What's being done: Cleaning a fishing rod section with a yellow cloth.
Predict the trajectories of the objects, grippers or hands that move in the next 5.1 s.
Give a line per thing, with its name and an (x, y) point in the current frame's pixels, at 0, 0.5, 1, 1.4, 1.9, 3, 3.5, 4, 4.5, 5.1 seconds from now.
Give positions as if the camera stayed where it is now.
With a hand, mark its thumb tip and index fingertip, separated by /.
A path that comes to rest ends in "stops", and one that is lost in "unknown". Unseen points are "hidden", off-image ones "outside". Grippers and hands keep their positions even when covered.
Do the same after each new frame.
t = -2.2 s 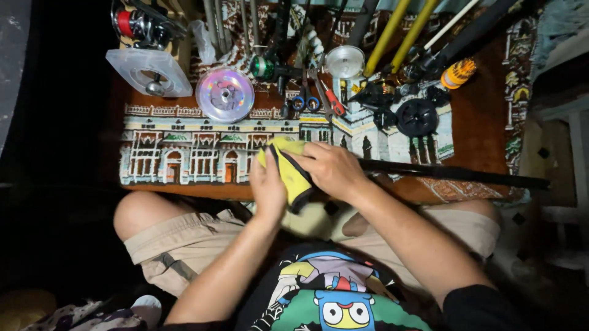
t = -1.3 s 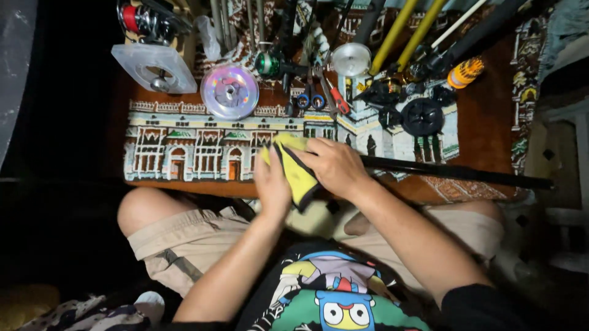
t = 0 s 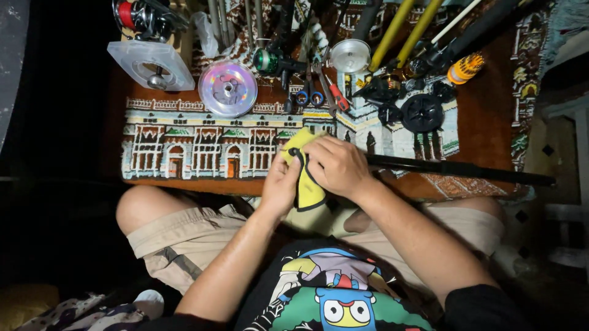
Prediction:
yellow cloth with dark trim: (305, 168) (222, 143) (254, 141) (245, 139) (273, 154) (263, 149) (293, 165) (222, 139) (248, 142) (274, 155)
left hand: (293, 158)/(294, 142) (198, 132)/(202, 131) (232, 128)/(234, 129) (218, 131)/(222, 127) (257, 133)/(261, 141) (244, 128)/(248, 126) (278, 140)/(279, 133) (211, 123)/(216, 120) (231, 125)/(230, 123) (255, 135)/(259, 141)

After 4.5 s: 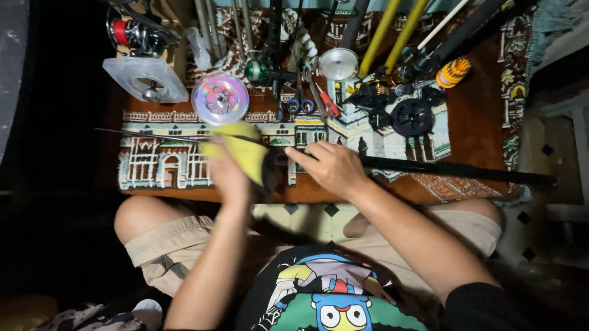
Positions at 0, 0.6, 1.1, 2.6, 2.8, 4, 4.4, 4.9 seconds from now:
yellow cloth with dark trim: (242, 154) (268, 165) (282, 165) (298, 165) (283, 159) (296, 145) (224, 139) (260, 149)
black telescopic fishing rod: (387, 164) (385, 164) (386, 162) (387, 157) (389, 158) (390, 150) (390, 153) (390, 158)
left hand: (225, 138)/(224, 135) (249, 146)/(253, 152) (260, 146)/(261, 145) (276, 145)/(277, 145) (263, 143)/(266, 144) (281, 119)/(280, 116) (212, 127)/(210, 125) (234, 129)/(237, 128)
right hand: (304, 159)/(292, 152) (301, 160)/(287, 153) (305, 158)/(295, 153) (308, 154)/(297, 149) (312, 153)/(297, 148) (311, 136)/(310, 141) (312, 147)/(298, 140) (311, 152)/(298, 146)

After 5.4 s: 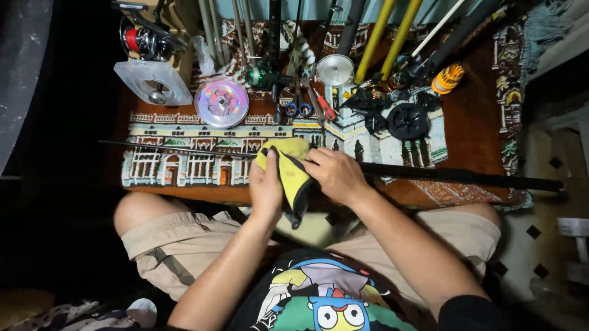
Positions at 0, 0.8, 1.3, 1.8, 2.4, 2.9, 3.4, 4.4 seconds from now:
yellow cloth with dark trim: (289, 173) (286, 173) (275, 167) (250, 163) (241, 157) (275, 164) (278, 168) (293, 178)
left hand: (266, 151)/(268, 149) (259, 156)/(267, 161) (258, 152)/(260, 151) (228, 147)/(235, 144) (223, 146)/(234, 151) (245, 148)/(248, 145) (250, 150)/(254, 151) (263, 157)/(264, 159)

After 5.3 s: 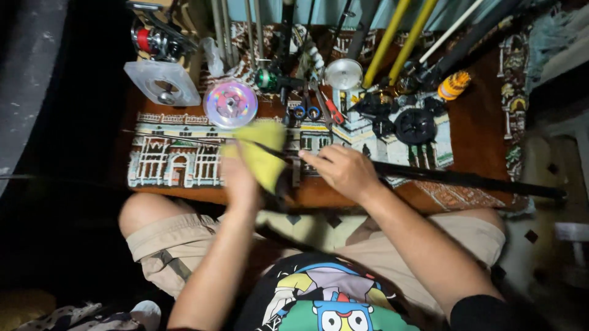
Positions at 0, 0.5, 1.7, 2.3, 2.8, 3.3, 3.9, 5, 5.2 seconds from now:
yellow cloth with dark trim: (262, 154) (257, 156) (306, 184) (259, 172) (294, 183) (304, 193) (297, 179) (251, 161) (286, 173)
left hand: (245, 146)/(246, 150) (235, 147)/(243, 143) (287, 160)/(289, 159) (245, 156)/(197, 137) (292, 170)/(284, 139) (303, 177)/(286, 140) (283, 161)/(282, 153) (234, 145)/(239, 145) (261, 150)/(261, 153)
right hand: (314, 162)/(301, 155) (315, 165)/(303, 159) (311, 166)/(299, 159) (315, 163)/(302, 155) (315, 163)/(301, 154) (312, 163)/(297, 154) (303, 168)/(297, 165) stops

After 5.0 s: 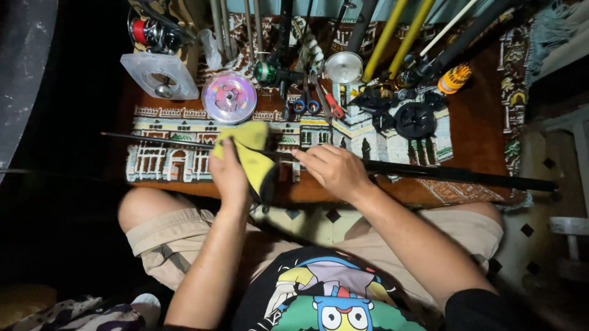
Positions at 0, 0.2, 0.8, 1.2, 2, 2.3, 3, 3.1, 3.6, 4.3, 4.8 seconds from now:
yellow cloth with dark trim: (251, 156) (286, 169) (292, 167) (278, 164) (256, 161) (279, 169) (276, 163) (238, 150) (245, 155) (269, 162) (249, 159)
left hand: (234, 140)/(239, 140) (261, 145)/(261, 148) (272, 148)/(273, 153) (257, 148)/(259, 149) (245, 141)/(249, 143) (256, 148)/(261, 148) (249, 137)/(255, 139) (220, 133)/(229, 136) (222, 136)/(235, 138) (245, 142)/(255, 144) (223, 134)/(233, 135)

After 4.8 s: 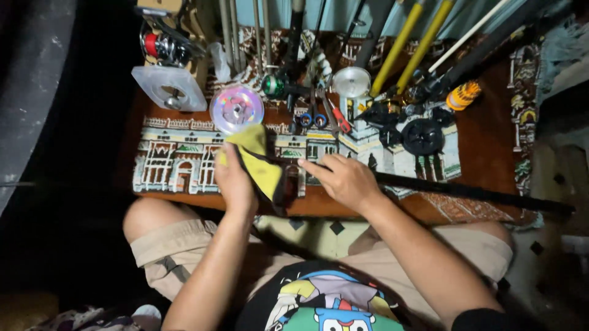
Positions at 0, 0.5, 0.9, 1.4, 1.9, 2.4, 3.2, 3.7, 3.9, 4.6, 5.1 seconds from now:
yellow cloth with dark trim: (257, 163) (299, 181) (295, 184) (299, 192) (300, 198) (292, 180) (244, 161) (261, 167) (257, 164) (272, 168) (245, 158)
black telescopic fishing rod: (400, 181) (401, 181) (398, 179) (406, 172) (409, 172) (402, 194) (397, 169) (395, 173) (396, 173) (395, 176) (400, 178)
left hand: (233, 137)/(242, 139) (281, 156)/(285, 156) (283, 169)/(278, 145) (300, 175)/(298, 155) (297, 171)/(299, 164) (272, 155)/(274, 151) (213, 141)/(226, 141) (226, 144)/(241, 145) (221, 146)/(234, 146) (231, 145)/(248, 150) (216, 141)/(234, 144)
right hand: (317, 170)/(300, 161) (312, 174)/(297, 166) (316, 169)/(301, 160) (320, 174)/(305, 165) (322, 176)/(302, 165) (318, 174)/(295, 159) (312, 171)/(290, 160) (312, 175)/(289, 166) (312, 175)/(292, 166) (311, 176)/(290, 168) (318, 172)/(296, 166)

